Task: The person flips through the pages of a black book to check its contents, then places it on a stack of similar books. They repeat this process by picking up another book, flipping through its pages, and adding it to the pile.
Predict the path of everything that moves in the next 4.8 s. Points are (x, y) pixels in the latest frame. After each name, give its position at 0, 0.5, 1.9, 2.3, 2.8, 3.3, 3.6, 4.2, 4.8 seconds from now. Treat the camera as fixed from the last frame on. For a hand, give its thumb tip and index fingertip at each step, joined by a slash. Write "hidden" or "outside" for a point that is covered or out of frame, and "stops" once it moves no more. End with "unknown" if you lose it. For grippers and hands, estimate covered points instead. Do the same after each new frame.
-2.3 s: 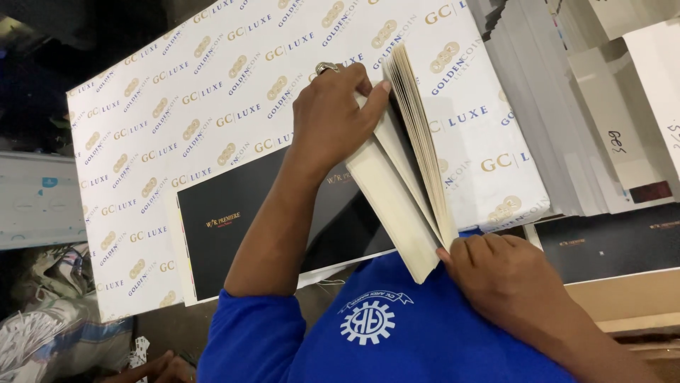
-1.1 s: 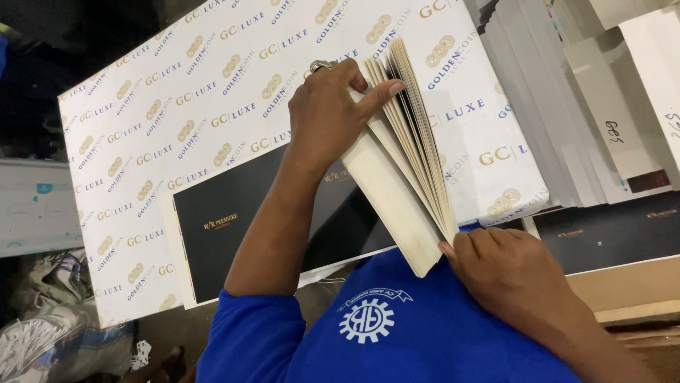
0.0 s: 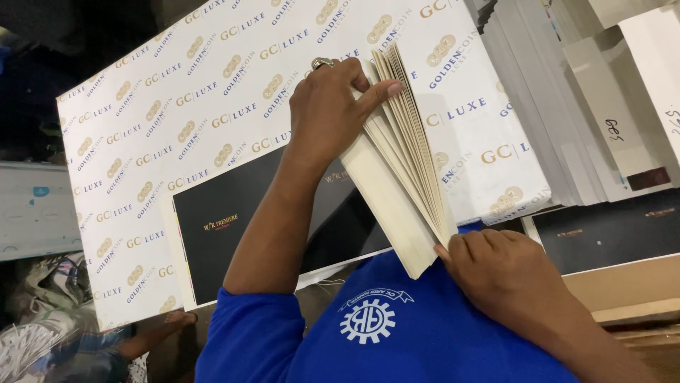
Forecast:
left hand: (402, 89)/(359, 102) (400, 89)/(360, 102) (395, 88)/(361, 99) (366, 88)/(366, 91) (394, 85)/(360, 99) (393, 88)/(361, 96) (388, 90)/(360, 91) (393, 91)/(359, 106) (391, 96)/(359, 104)

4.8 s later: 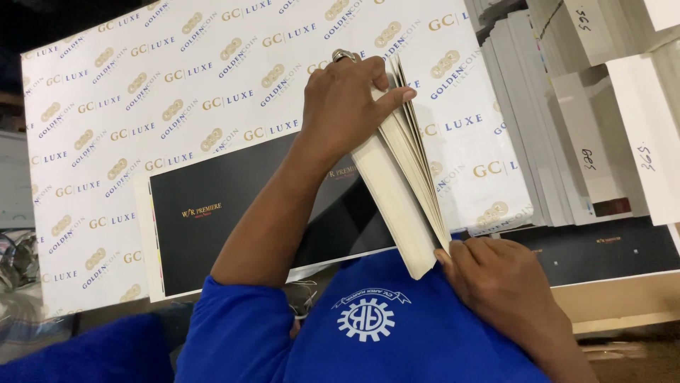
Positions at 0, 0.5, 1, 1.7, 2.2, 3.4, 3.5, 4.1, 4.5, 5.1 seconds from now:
stack of black printed sheets with cream backs: (378, 181) (379, 181) (381, 179) (380, 177) (380, 177) (387, 184) (391, 182) (393, 184) (397, 178) (405, 178)
left hand: (412, 94)/(377, 98) (408, 95)/(378, 96) (408, 94)/(376, 99) (403, 100)/(379, 97) (404, 96)/(380, 95) (412, 106)/(393, 89) (416, 105)/(394, 87) (417, 108)/(399, 87) (428, 103)/(406, 81) (435, 100)/(408, 86)
right hand: (444, 255)/(459, 259) (451, 253)/(462, 255) (447, 255)/(461, 258) (448, 254)/(461, 255) (447, 252)/(463, 259) (480, 293)/(492, 220) (614, 266)/(574, 183) (638, 216)/(629, 226) (631, 221)/(618, 235) (581, 220)/(573, 171)

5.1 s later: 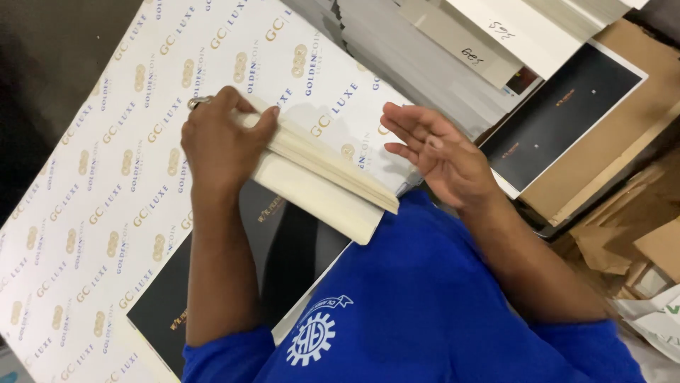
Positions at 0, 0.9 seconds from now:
stack of black printed sheets with cream backs: (297, 189) (280, 256)
left hand: (275, 118)/(248, 120) (238, 120)/(191, 108)
right hand: (430, 142)/(403, 109) (335, 168)/(327, 150)

